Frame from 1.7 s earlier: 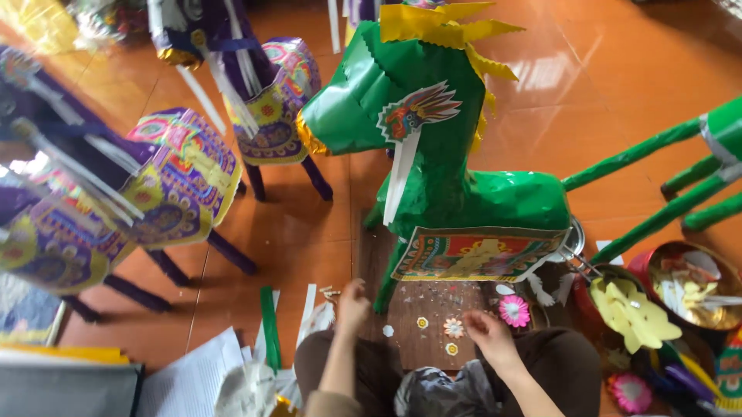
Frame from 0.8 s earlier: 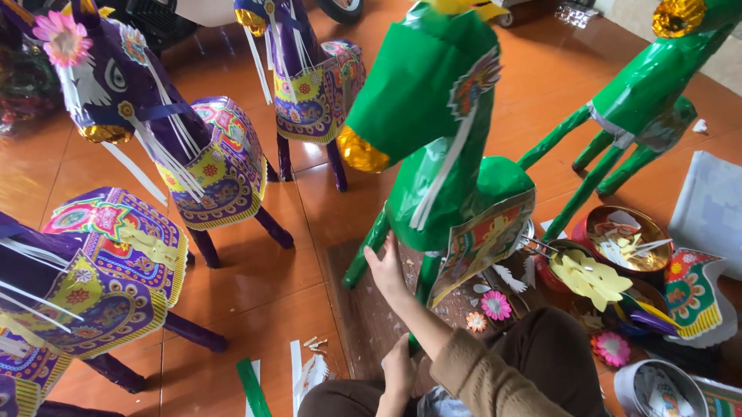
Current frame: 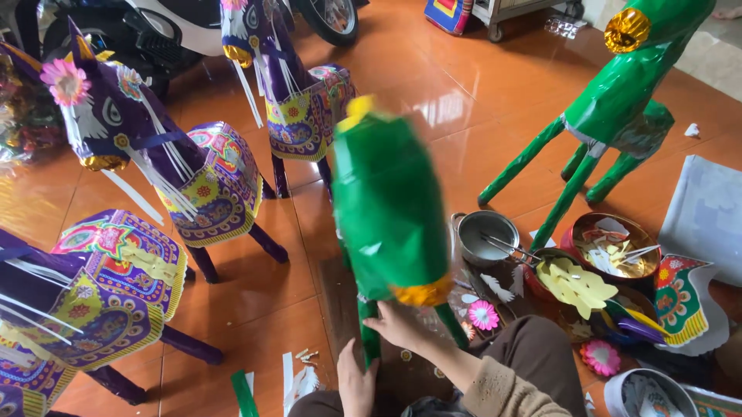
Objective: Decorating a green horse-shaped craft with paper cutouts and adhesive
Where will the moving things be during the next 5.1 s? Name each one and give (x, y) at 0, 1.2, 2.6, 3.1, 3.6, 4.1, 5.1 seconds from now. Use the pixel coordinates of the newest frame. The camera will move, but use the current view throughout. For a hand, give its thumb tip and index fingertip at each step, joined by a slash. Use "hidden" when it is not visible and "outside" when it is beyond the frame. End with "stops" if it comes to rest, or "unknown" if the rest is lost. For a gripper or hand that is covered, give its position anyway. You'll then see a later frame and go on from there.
green paper horse with yellow mane: (392, 220) (377, 225) (401, 229) (402, 232) stops
glue stick with white tip: hidden (488, 264) (495, 129) (506, 142) (530, 136) (396, 102) (385, 111)
left hand: (375, 360)/(352, 338) (377, 356)/(367, 340) (426, 126)/(383, 154) (432, 138)/(373, 177) (441, 166)/(391, 173) (400, 183)/(381, 121) (364, 162)/(374, 155)
right hand: (364, 322)/(376, 322) (506, 283)/(499, 274) (561, 117)/(555, 119) (571, 119)/(554, 141) (618, 136)/(624, 138) (414, 182)/(403, 139) (399, 155)/(392, 157)

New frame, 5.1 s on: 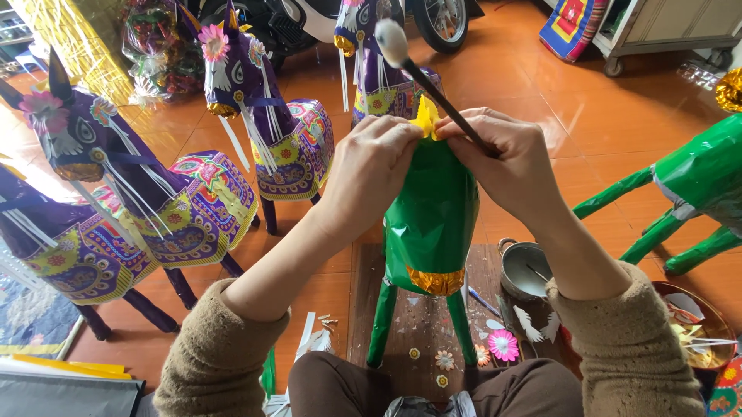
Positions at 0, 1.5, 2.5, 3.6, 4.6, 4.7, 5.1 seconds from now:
green paper horse with yellow mane: (431, 211) (435, 214) (433, 217) (434, 206) (414, 184) (421, 174) (444, 198)
glue stick with white tip: (438, 96) (420, 209) (414, 174) (542, 272) hidden hidden hidden
left hand: (414, 138)/(424, 134) (398, 167)/(421, 140) (399, 165)/(427, 145) (382, 176)/(431, 132) (342, 337)/(345, 332) (340, 335)/(344, 330) (369, 338)/(356, 318)
right hand: (443, 138)/(437, 137) (466, 151)/(439, 142) (463, 154)/(433, 146) (471, 348)/(473, 359) (380, 281)/(397, 292) (381, 286)/(393, 298) (457, 284)/(458, 275)

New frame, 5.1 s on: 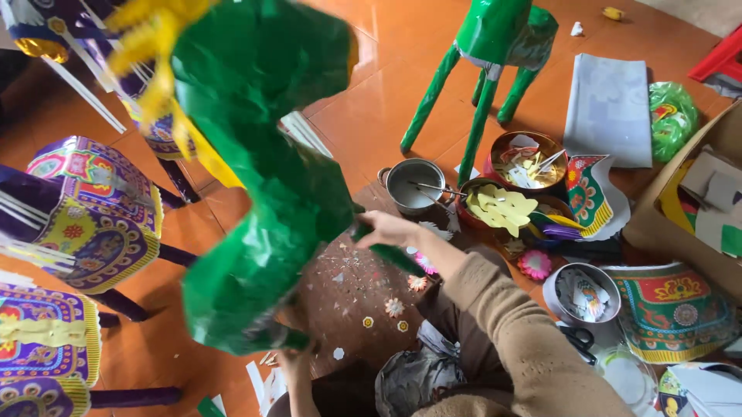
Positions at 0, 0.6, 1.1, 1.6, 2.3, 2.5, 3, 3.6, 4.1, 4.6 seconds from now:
green paper horse with yellow mane: (284, 191) (311, 199) (313, 190) (311, 194) (312, 196) (313, 189) (314, 190) (325, 191) (326, 183) (327, 182)
glue stick with white tip: hidden hidden (424, 190) (414, 215) (332, 144) (333, 129) (333, 141) (337, 153) hidden hidden
left hand: (316, 340)/(293, 332) (339, 322)/(328, 329) (323, 340)/(302, 328) (331, 334)/(308, 330) (326, 323)/(317, 327) (326, 319)/(315, 324) (323, 320)/(315, 326) (325, 320)/(312, 318) stops
right hand: (358, 249)/(355, 239) (369, 231)/(372, 207) (436, 202)/(432, 200) (426, 232)/(422, 233) (380, 191)/(367, 168) (377, 177)/(365, 153) (375, 181)/(360, 163) (377, 183)/(363, 174) (334, 311)/(332, 306) (392, 250)/(393, 259)

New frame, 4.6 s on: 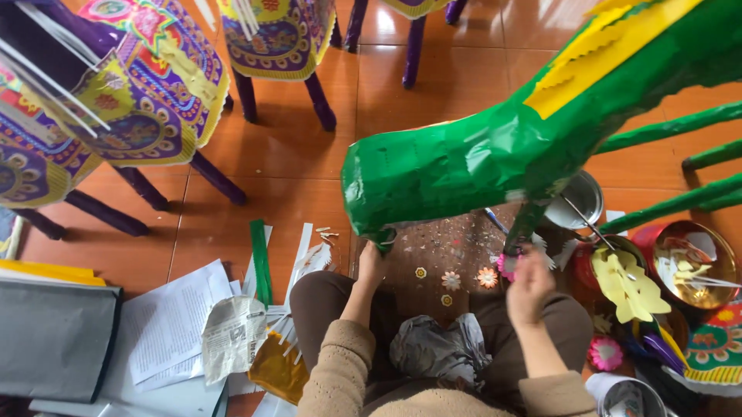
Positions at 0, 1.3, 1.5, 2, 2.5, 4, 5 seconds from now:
green paper horse with yellow mane: (522, 145) (450, 137) (436, 114) (469, 140) stops
left hand: (393, 250)/(381, 242) (391, 261)/(378, 258) (379, 263)/(373, 253) (438, 282)/(435, 269) (499, 344)/(501, 327) (477, 336)/(479, 325) (473, 333)/(476, 324)
right hand: (523, 257)/(515, 264) (574, 240)/(573, 236) (591, 246)/(601, 229) outside outside outside outside

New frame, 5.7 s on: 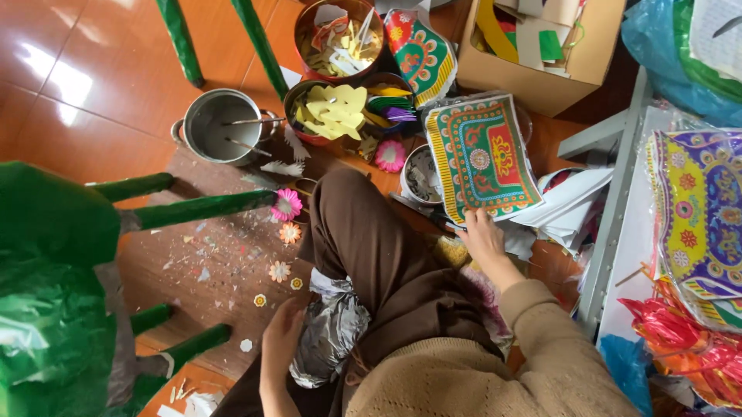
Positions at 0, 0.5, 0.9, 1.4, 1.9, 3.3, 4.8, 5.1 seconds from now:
green patterned paper saddle sheet: (481, 159) (483, 167) (433, 182) (456, 208) (283, 317) (277, 392) hidden (299, 347)
stack of green patterned sheets in plastic: (485, 159) (487, 164) (449, 185) (450, 165) (452, 173) stops
pink paper flower: (286, 205) (286, 205) (286, 205) (286, 205) (286, 205) (277, 202) (373, 148) (391, 149)
left hand: (301, 315)/(298, 301) (237, 328)/(239, 317) (238, 338)/(240, 329) (245, 333)/(249, 326) (223, 348)/(245, 327) outside unknown
right hand: (457, 232)/(469, 215) (475, 226)/(495, 215) (464, 221)/(475, 209) (499, 202)/(506, 192) (323, 346)/(302, 353) (274, 215)/(275, 204) (364, 154)/(366, 148) (392, 138)/(404, 132)

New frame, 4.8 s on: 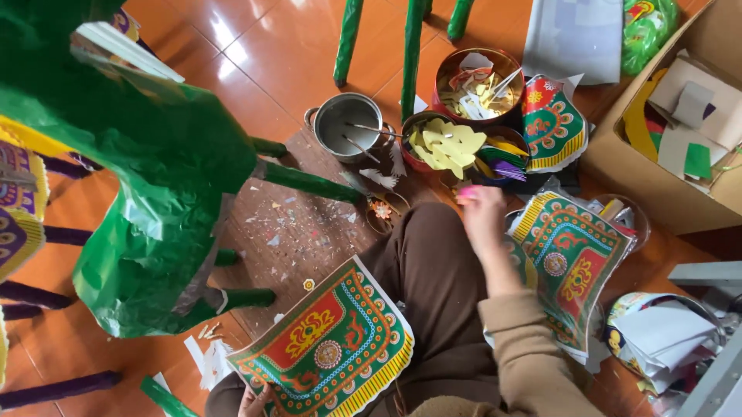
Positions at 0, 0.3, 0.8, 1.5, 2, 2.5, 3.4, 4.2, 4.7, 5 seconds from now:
glue stick with white tip: (362, 148) (362, 148) (362, 148) (362, 148) (362, 148) (362, 148) (341, 158) (333, 219) (330, 212) (347, 253)
green patterned paper saddle sheet: hidden (328, 349) (328, 349) (318, 322) (321, 266) (313, 262) (315, 246) stops
pink paper flower: (467, 195) (484, 202) stops
right hand: (460, 197)/(465, 192) (493, 192)/(508, 191) (443, 191)/(437, 187) (469, 196)/(469, 185) (524, 216)/(532, 206) (471, 196)/(476, 189) (357, 182)/(354, 172) (344, 225)/(343, 225) (350, 213)/(346, 212) (372, 222)/(369, 222)

